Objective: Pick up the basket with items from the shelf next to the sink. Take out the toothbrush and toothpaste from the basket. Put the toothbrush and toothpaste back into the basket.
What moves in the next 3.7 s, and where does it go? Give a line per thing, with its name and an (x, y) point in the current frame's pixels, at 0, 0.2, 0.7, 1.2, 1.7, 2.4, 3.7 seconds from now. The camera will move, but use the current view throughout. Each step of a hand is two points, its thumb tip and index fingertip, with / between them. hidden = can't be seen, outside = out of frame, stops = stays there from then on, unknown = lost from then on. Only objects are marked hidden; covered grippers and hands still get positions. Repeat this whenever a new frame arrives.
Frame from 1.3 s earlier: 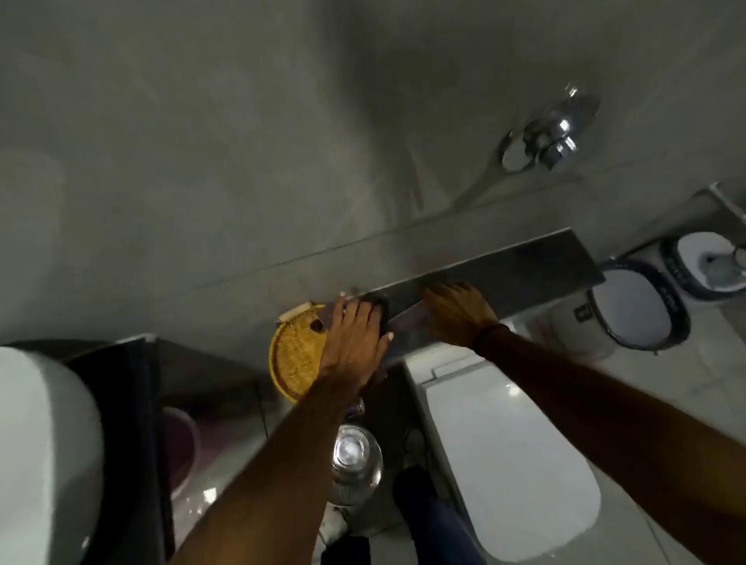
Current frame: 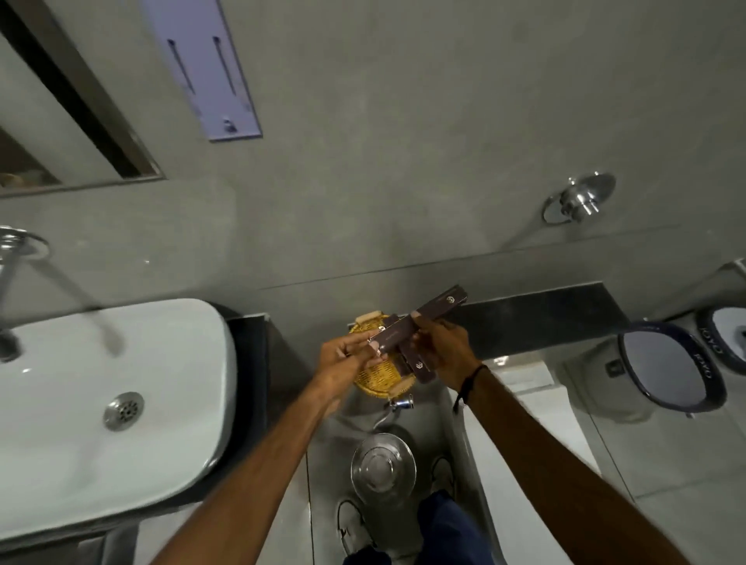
long brown cardboard box: (417, 319) (408, 303) (404, 267) (485, 232) (403, 397) (378, 463) (378, 463)
white toothbrush: hidden hidden hidden (347, 320) (344, 342) (358, 364) (370, 350)
small blue and white toothpaste tube: hidden hidden hidden (329, 343) (325, 359) (338, 372) (370, 374)
left hand: (378, 349)/(377, 336) (359, 345)/(362, 326) (349, 321)/(362, 325) (300, 339)/(313, 348) (300, 337)/(313, 360) (318, 342)/(324, 366) (366, 352)/(351, 353)
right hand: (415, 317)/(415, 322) (401, 306)/(398, 312) (360, 295)/(381, 285) (449, 251)/(469, 241) (397, 413)/(405, 384) (380, 360)/(382, 360) (378, 365)/(382, 361)

